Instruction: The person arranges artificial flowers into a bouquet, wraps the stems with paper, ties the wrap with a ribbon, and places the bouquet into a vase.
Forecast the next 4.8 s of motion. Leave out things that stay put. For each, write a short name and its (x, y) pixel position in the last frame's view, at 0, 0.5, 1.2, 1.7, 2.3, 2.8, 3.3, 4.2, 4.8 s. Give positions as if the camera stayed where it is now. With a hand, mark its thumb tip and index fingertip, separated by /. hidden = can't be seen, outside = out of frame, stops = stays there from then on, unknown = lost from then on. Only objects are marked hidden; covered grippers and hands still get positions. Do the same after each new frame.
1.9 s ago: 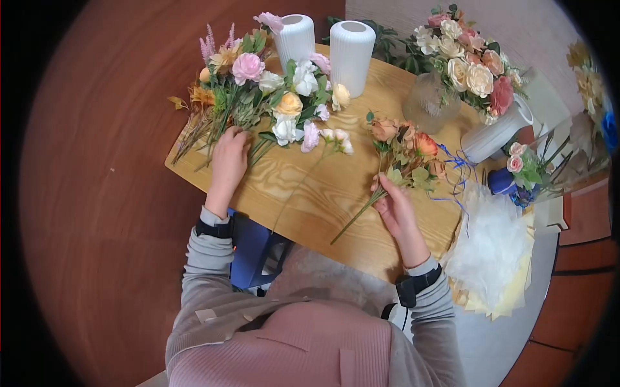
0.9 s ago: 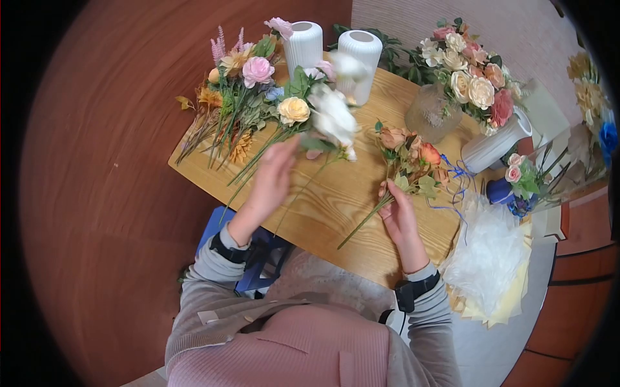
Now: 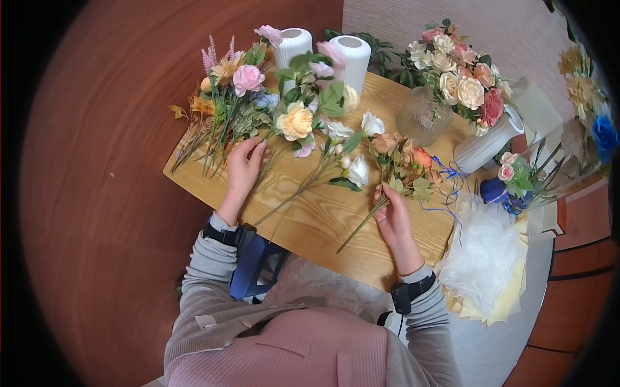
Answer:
leafy pink and yellow rose bunch: (308, 97) (324, 135) stops
pink rose and cream dahlia bunch: (244, 74) (244, 74) (203, 45) (208, 36) (295, 115) (305, 123) stops
small cream blossom stem: (337, 155) hidden hidden hidden hidden hidden hidden (329, 179) (380, 186)
left hand: (264, 146)/(264, 142) (252, 142)/(242, 127) (197, 117)/(194, 114) (210, 126)/(217, 122) (264, 172)/(268, 179) (259, 168)/(259, 159) (291, 197)/(291, 195) (292, 172)/(292, 172) (324, 220)/(322, 220)
right hand: (387, 186)/(380, 188) (388, 185)/(380, 188) (387, 185)/(378, 188) (387, 185)/(379, 188) (388, 186)/(381, 189) (395, 185)/(390, 186) (395, 184)/(388, 187) (380, 188)/(369, 181) (377, 190)/(370, 178)

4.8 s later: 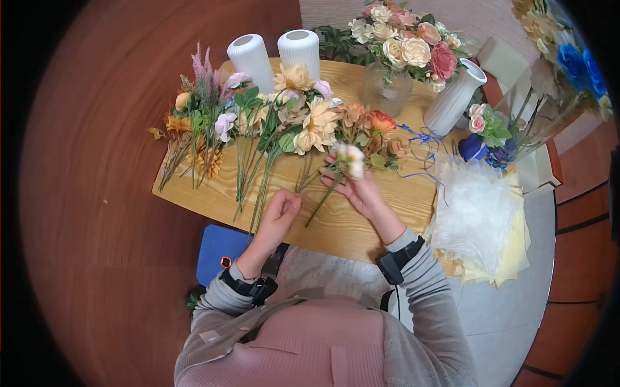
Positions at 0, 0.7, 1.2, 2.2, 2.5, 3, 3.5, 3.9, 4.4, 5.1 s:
orange and brown rose bunch: (368, 137) (391, 131) (410, 130) (388, 135) (394, 135) (408, 145) (392, 156) (370, 160) (371, 163) (419, 173)
small cream blossom stem: (347, 161) (336, 127) (359, 161) hidden hidden hidden hidden hidden hidden hidden
pink lavender bunch: (205, 79) (205, 79) (205, 79) (221, 82) (207, 55) (377, 125) (370, 180) (298, 118) (302, 124) (388, 122)
left hand: (298, 202)/(297, 202) (318, 193)/(322, 195) (312, 201)/(313, 194) (209, 137)/(207, 132) (215, 155)/(217, 147) (319, 204)/(326, 182) (324, 204)/(327, 191) (329, 208)/(331, 196) (335, 222)/(340, 211) (213, 159)/(208, 159)
right hand: (344, 165)/(336, 155) (355, 162)/(336, 161) (390, 156)/(376, 150) (358, 169)/(348, 166) (362, 164)/(354, 160) (337, 193)/(335, 178) (334, 204)/(331, 180) (331, 214)/(340, 184) (339, 213)/(334, 201) (374, 212)/(373, 211)

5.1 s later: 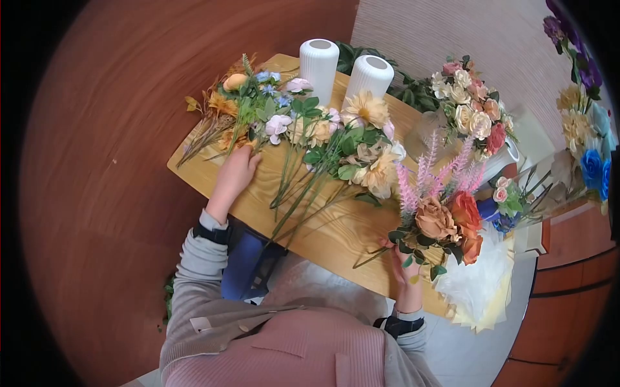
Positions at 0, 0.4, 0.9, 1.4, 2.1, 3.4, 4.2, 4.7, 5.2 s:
orange and brown rose bunch: (444, 224) (445, 221) (463, 228) (462, 257) (453, 249) (460, 275) (497, 256) (433, 245) (420, 257)
pink lavender bunch: (436, 176) (436, 174) (465, 181) (464, 212) (447, 212) (466, 261) (520, 244) (426, 222) (433, 232)
light blue mixed flower bunch: (263, 97) (283, 83) (258, 64) (349, 126) (356, 181) (373, 154) (345, 148) (377, 200) (393, 208)
left hand: (257, 155)/(250, 153) (246, 122)/(244, 115) (235, 143)/(238, 133) (325, 206)/(333, 196) (308, 216)/(327, 211) (366, 216)/(363, 211) (350, 198)/(353, 198) (339, 246)/(352, 230) (354, 285)/(372, 261)
right hand: (395, 249)/(394, 247) (398, 243)/(395, 240) (409, 249)/(405, 240) (413, 263)/(412, 249) (409, 255)/(399, 243) (414, 286)/(419, 269) (437, 256)/(446, 251) (386, 244)/(398, 226) (399, 273)/(392, 263)

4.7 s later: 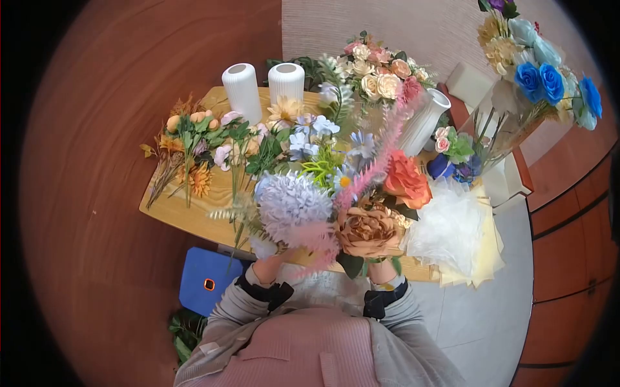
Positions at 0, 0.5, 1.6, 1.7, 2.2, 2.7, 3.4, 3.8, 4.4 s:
orange and brown rose bunch: (383, 211) (369, 224) (343, 249) (347, 248) (310, 217) (313, 199) (317, 152) (327, 146) (323, 141)
pink lavender bunch: (360, 189) (362, 192) (353, 180) (358, 182) (369, 180) (361, 198) (313, 157) (323, 146) (340, 131)
light blue mixed flower bunch: (310, 184) (318, 183) (334, 164) (344, 168) (397, 194) (385, 204) (342, 202) (339, 195) (350, 186)
left hand: (287, 234)/(298, 218) (296, 259)/(309, 235) (317, 247)/(319, 227) (320, 243)/(320, 225) (323, 237)/(329, 219) (276, 205)/(275, 188) (299, 216)/(314, 171) (307, 215)/(314, 153) (321, 227)/(308, 157)
right hand: (335, 223)/(343, 203) (352, 245)/(344, 238) (352, 259)/(346, 255) (351, 256)/(345, 251) (349, 243)/(352, 241) (361, 225)/(370, 224) (340, 218)/(344, 210) (345, 210)/(347, 210) (340, 209)/(343, 195)

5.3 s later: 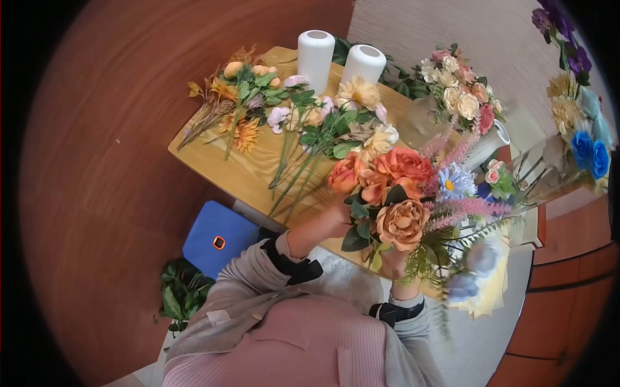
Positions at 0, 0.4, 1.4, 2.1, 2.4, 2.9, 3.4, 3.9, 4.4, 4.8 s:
orange and brown rose bunch: (386, 193) (401, 187) (422, 186) (430, 206) (418, 214) (391, 224) (408, 214) (412, 202) (408, 208) (419, 204)
pink lavender bunch: (450, 184) (459, 185) (478, 204) (471, 238) (458, 246) (440, 252) (453, 242) (459, 219) (460, 218) (466, 215)
light blue mixed flower bunch: (460, 223) (463, 230) (476, 247) (451, 276) (442, 284) (417, 289) (437, 281) (450, 264) (457, 260) (464, 262)
peach peony bunch: (249, 79) (252, 80) (308, 85) (355, 186) (361, 199) (322, 214) (341, 204) (341, 202) (342, 205) (352, 208)
left hand: (369, 212)/(380, 194) (239, 114)/(229, 108) (314, 173)/(308, 156) (331, 245)/(334, 226) (386, 246)/(388, 202) (337, 246)/(354, 235) (337, 247)/(356, 238) (332, 247)/(346, 232) (344, 245)/(355, 223) (364, 219)/(369, 201)
right hand: (406, 249)/(411, 243) (400, 246)/(401, 240) (400, 219)/(401, 209) (405, 239)/(405, 235) (394, 241)/(393, 237) (405, 201)/(404, 199) (379, 231)/(379, 230) (376, 271)/(377, 270) (371, 262)/(372, 262) (367, 259)/(369, 259)

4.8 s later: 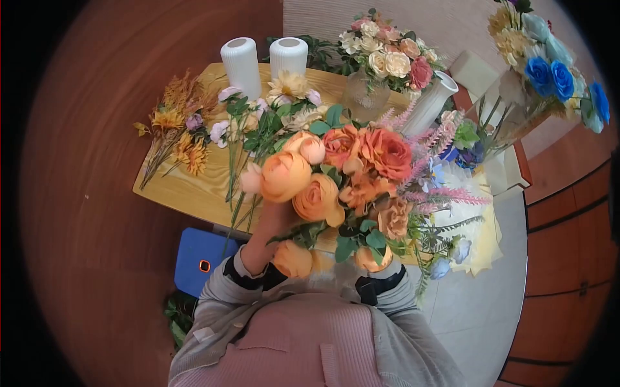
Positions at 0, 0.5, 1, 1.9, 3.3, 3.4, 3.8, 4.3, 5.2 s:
orange and brown rose bunch: (373, 176) (373, 155) (375, 162) (355, 186) (354, 176) (357, 186) (347, 201) (336, 167) (328, 161)
pink lavender bunch: (426, 174) (426, 163) (422, 168) (412, 196) (411, 182) (416, 199) (404, 205) (392, 149) (374, 134)
light blue mixed flower bunch: (438, 223) (438, 213) (438, 214) (410, 244) (397, 220) (400, 236) (389, 249) (390, 196) (371, 187)
peach peony bunch: (305, 198) (319, 189) (314, 192) (292, 199) (292, 181) (293, 187) (280, 206) (279, 188) (283, 187)
left hand: (309, 207)/(312, 187) (322, 220)/(329, 198) (311, 205)/(304, 163) (292, 196)/(285, 173) (324, 210)/(316, 183) (314, 219)/(306, 192) (309, 224)/(302, 198) (306, 230)/(297, 205) (301, 230)/(299, 208)
right hand: (334, 244)/(337, 244) (329, 228)/(333, 228) (332, 245)/(337, 245) (373, 300)/(378, 298) (347, 270)/(351, 269) (348, 261)/(351, 259) (343, 220)/(342, 217) (357, 240)/(351, 229) (336, 226)/(333, 222)

